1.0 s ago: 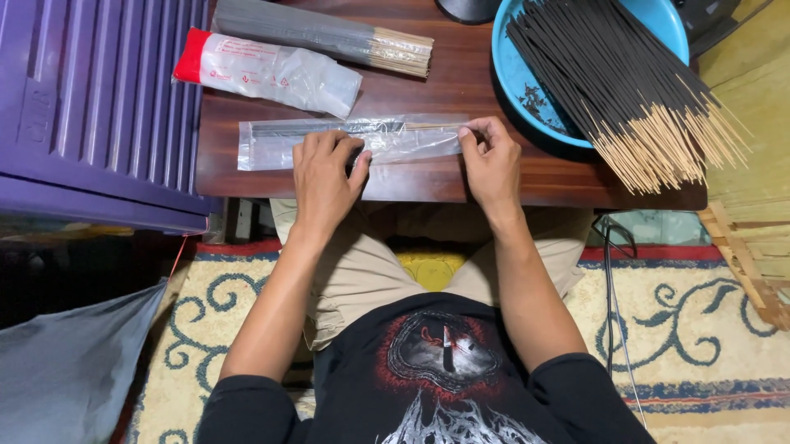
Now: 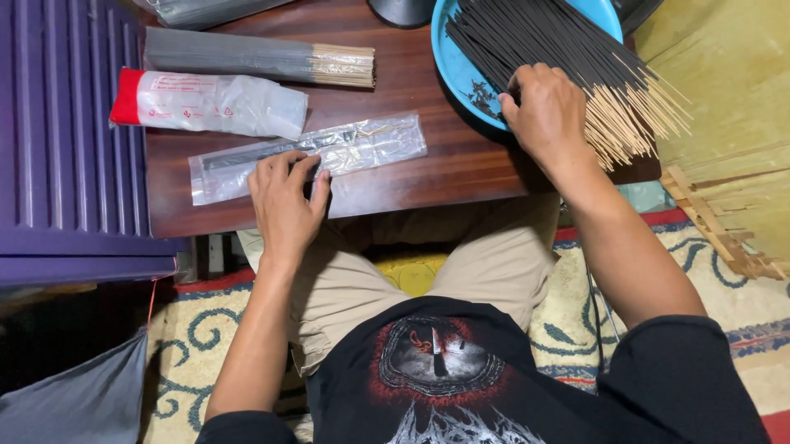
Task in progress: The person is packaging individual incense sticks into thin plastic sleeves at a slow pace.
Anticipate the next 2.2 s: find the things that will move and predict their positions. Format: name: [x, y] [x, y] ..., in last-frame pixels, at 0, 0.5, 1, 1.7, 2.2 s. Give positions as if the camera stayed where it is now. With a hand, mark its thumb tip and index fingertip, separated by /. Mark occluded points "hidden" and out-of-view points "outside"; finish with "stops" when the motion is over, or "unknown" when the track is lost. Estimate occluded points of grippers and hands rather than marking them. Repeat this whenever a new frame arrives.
black incense stick: hidden hidden hidden [506, 78] [445, 110]
left hand: [326, 173]/[316, 160] [325, 173]/[316, 160] [329, 174]/[319, 161] [321, 172]/[314, 155] [338, 153]/[325, 118]
right hand: [510, 93]/[521, 92] [516, 93]/[524, 85] [506, 93]/[515, 92] [526, 95]/[537, 93] [477, 119]/[482, 119]

